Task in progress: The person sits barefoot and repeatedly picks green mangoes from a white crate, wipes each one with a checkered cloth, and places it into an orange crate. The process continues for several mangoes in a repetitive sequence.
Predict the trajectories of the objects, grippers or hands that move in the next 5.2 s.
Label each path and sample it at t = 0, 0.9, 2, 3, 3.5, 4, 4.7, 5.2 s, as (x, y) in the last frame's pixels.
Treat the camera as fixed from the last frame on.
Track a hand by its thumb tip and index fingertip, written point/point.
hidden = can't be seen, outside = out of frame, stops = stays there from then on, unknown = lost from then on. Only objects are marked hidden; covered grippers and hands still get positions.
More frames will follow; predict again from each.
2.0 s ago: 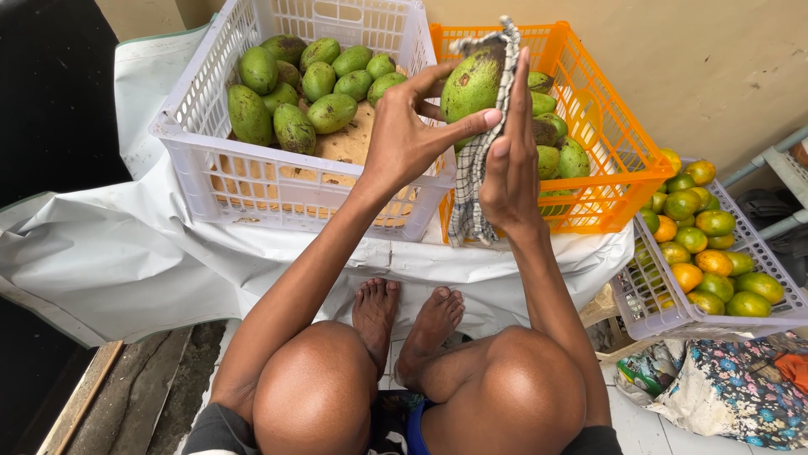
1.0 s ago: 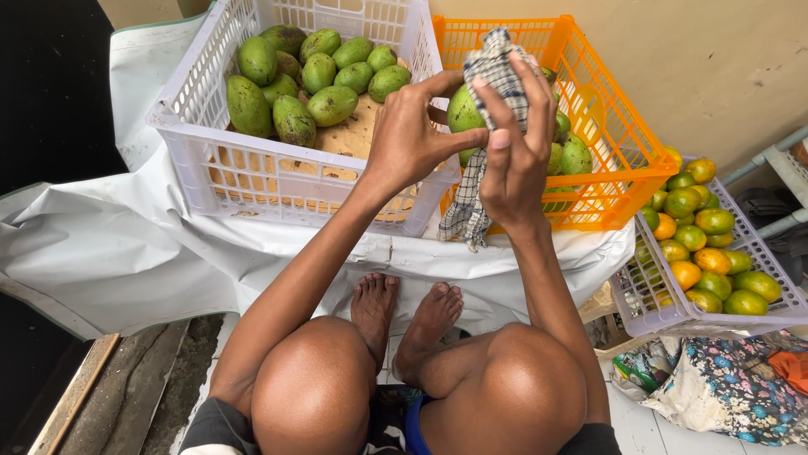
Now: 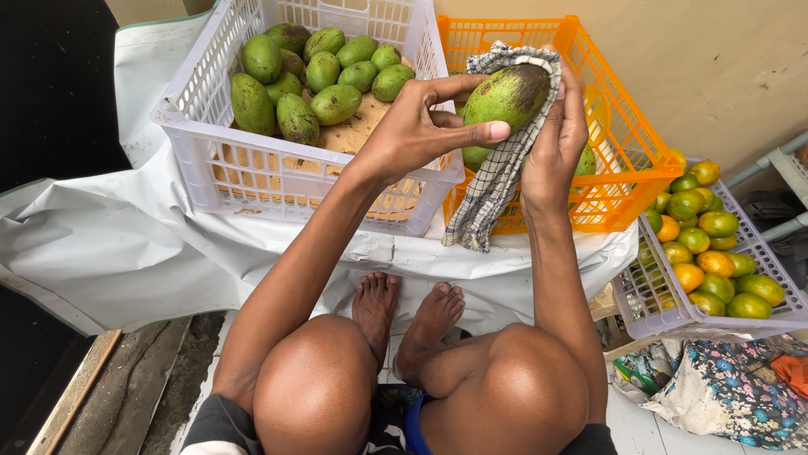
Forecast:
checkered cloth: (504, 162) (491, 178) (494, 194) (586, 148) (564, 158) (560, 161) stops
green mango with dark end: (508, 100) (501, 124) (519, 101) (494, 69) (513, 41) (483, 95) stops
left hand: (507, 131)/(510, 91) (506, 162)/(503, 101) (518, 147)/(515, 79) (501, 109)/(478, 54) (513, 79)/(493, 32) (489, 113)/(473, 98) (482, 74)/(477, 50) (308, 101)/(318, 80)
right hand: (560, 90)/(554, 56) (560, 107)/(524, 71) (567, 68)/(518, 63) (645, 86)/(650, 102) (605, 97)/(614, 121) stops

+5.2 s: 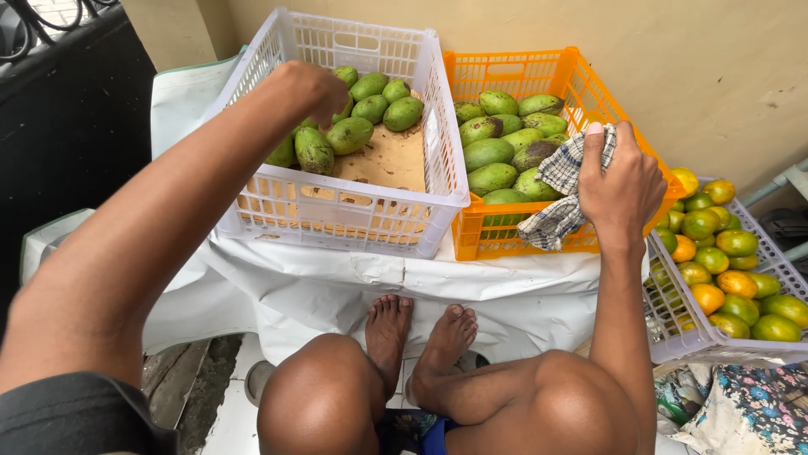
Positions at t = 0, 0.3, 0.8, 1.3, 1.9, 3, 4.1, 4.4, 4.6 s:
checkered cloth: (561, 187) (560, 185) (560, 186) (565, 181) (544, 146) (507, 185) (492, 153) (497, 188) (497, 169)
speckled green mango: (313, 149) (313, 149) (312, 152) (390, 91) (471, 49) (504, 110) (477, 101) (503, 124) (488, 101)
left hand: (321, 133)/(330, 114) (311, 120)/(323, 128) (306, 173)/(315, 136) (386, 101)/(388, 62) (465, 58)/(446, 48) (504, 139)/(490, 88) (487, 126)/(476, 82) (505, 148)/(503, 103) (496, 128)/(477, 71)
right hand: (596, 127)/(612, 149) (595, 127)/(612, 150) (594, 126)/(610, 149) (600, 123)/(619, 149) (576, 96)/(588, 100) (490, 149)/(545, 89) (474, 157)/(497, 80) (524, 132)/(532, 79) (485, 151)/(524, 86)

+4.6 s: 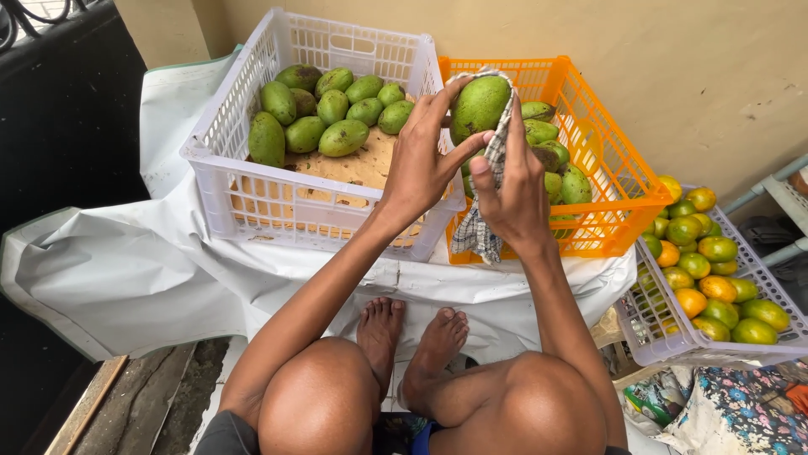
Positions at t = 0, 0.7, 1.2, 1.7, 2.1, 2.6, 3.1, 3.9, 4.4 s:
checkered cloth: (490, 177) (489, 190) (485, 206) (495, 146) (482, 201) (483, 173) (483, 173) (488, 175) (487, 189)
speckled green mango: (481, 110) (475, 135) (481, 158) (477, 144) (482, 129) (467, 108) (467, 108) (484, 127) (486, 118)
left hand: (489, 136)/(471, 81) (489, 165)/(482, 104) (495, 176)/(486, 127) (489, 167)/(482, 112) (498, 157)/(477, 98) (479, 130)/(465, 87) (484, 132)/(464, 89) (493, 151)/(479, 98) (499, 144)/(483, 87)
right hand: (478, 159)/(516, 96) (493, 147)/(508, 92) (518, 141)/(504, 104) (482, 172)/(485, 113) (505, 159)/(519, 104) (498, 143)/(491, 82) (487, 152)/(495, 97) (502, 149)/(504, 90) (516, 143)/(515, 95)

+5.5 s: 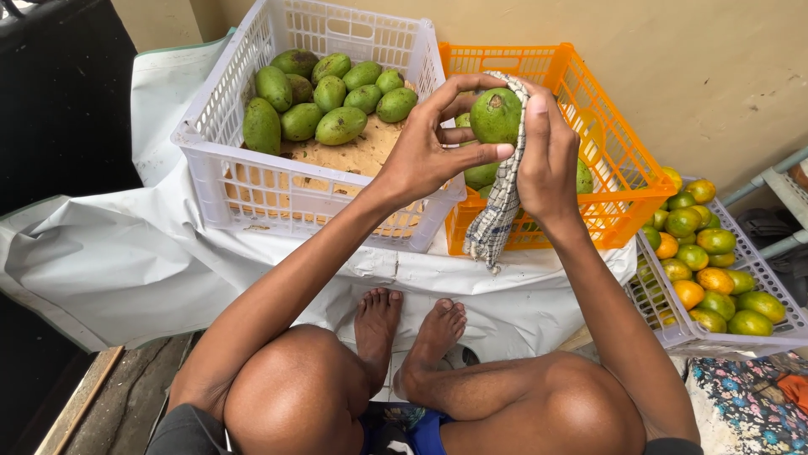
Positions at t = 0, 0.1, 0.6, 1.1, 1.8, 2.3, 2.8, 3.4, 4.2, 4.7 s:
checkered cloth: (502, 187) (500, 188) (509, 188) (489, 171) (488, 163) (494, 170) (490, 163) (494, 181) (502, 186) (485, 125)
speckled green mango: (496, 116) (496, 115) (501, 118) (474, 92) (473, 100) (492, 101) (478, 122) (486, 123) (504, 128) (495, 123)
left hand: (511, 152)/(501, 91) (512, 150)/(501, 91) (511, 149)/(498, 92) (484, 106)/(449, 77) (494, 125)/(468, 91) (490, 130)/(481, 94) (494, 143)/(486, 97) (498, 146)/(488, 99) (504, 152)/(498, 106) (490, 142)/(482, 96)
right hand: (540, 101)/(507, 85) (542, 99)/(507, 102) (556, 95)/(518, 130) (522, 112)/(528, 74) (526, 119)/(529, 60) (533, 109)/(533, 65) (500, 129)/(490, 85) (524, 105)/(503, 77) (560, 89)/(528, 128) (482, 158)/(461, 105)

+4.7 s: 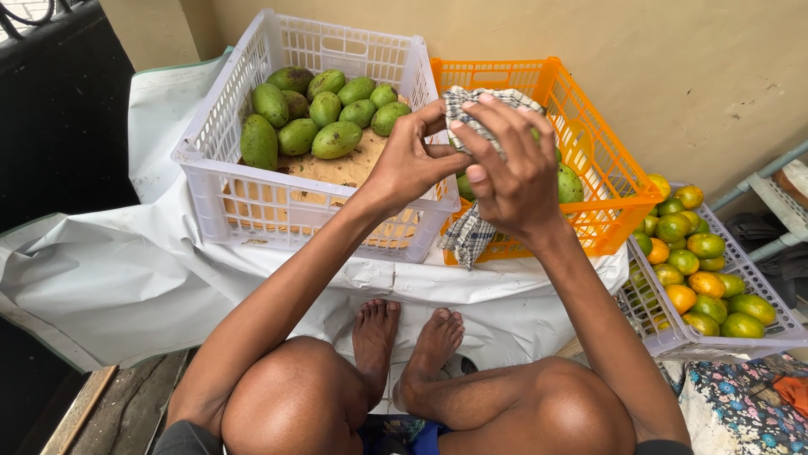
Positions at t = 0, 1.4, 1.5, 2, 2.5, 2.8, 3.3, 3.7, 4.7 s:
checkered cloth: (477, 139) (472, 180) (463, 169) (499, 193) (461, 181) (479, 200) (488, 201) (478, 193) (483, 199)
speckled green mango: (486, 136) (476, 100) (468, 98) (503, 153) (481, 112) (494, 139) (509, 137) (507, 125) (500, 120)
left hand: (482, 155)/(474, 111) (477, 147)/(456, 76) (467, 138)/(448, 73) (492, 191)/(508, 124) (477, 162)/(465, 93) (502, 178)/(501, 99) (499, 182)/(498, 96) (503, 166)/(491, 75) (500, 164)/(478, 78)
right hand: (475, 170)/(454, 120) (490, 135)/(508, 80) (470, 151)/(486, 91) (534, 113)/(511, 88) (492, 133)/(499, 80) (529, 125)/(499, 103) (532, 99)/(496, 101) (542, 105)/(515, 95) (540, 110)/(499, 112)

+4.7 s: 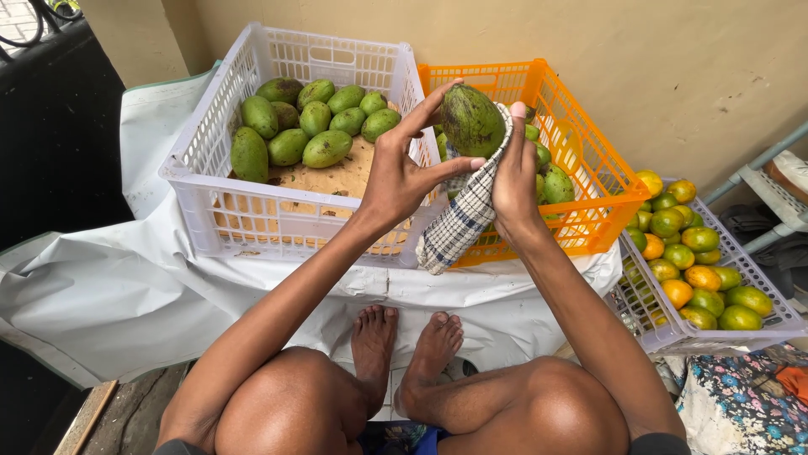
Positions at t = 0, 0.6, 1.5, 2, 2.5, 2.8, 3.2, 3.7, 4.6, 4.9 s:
checkered cloth: (470, 200) (447, 205) (602, 144) (652, 143) (669, 142) (675, 143) (649, 147) (628, 140) (591, 140) (588, 128)
speckled green mango: (472, 121) (460, 138) (454, 119) (501, 171) (495, 174) (506, 180) stops
long green mango: (249, 154) (249, 154) (249, 154) (249, 154) (249, 154) (249, 154) (249, 154) (249, 154) (252, 171) (312, 122)
left hand: (482, 164)/(456, 81) (451, 175)/(468, 116) (468, 154)/(449, 80) (472, 190)/(517, 141) (481, 197)/(509, 147) (447, 140)/(475, 108) (334, 112)/(355, 88) (280, 128)/(292, 118) (251, 189)/(249, 142) (314, 149)/(298, 118)
right hand: (520, 109)/(482, 113) (473, 140)/(468, 93) (680, 109)/(716, 71) (729, 131)/(757, 101) (719, 141)/(744, 112) (721, 147)/(745, 120) (690, 146)/(702, 123) (661, 142)/(669, 115) (617, 141)/(608, 121) (607, 125)/(642, 109)

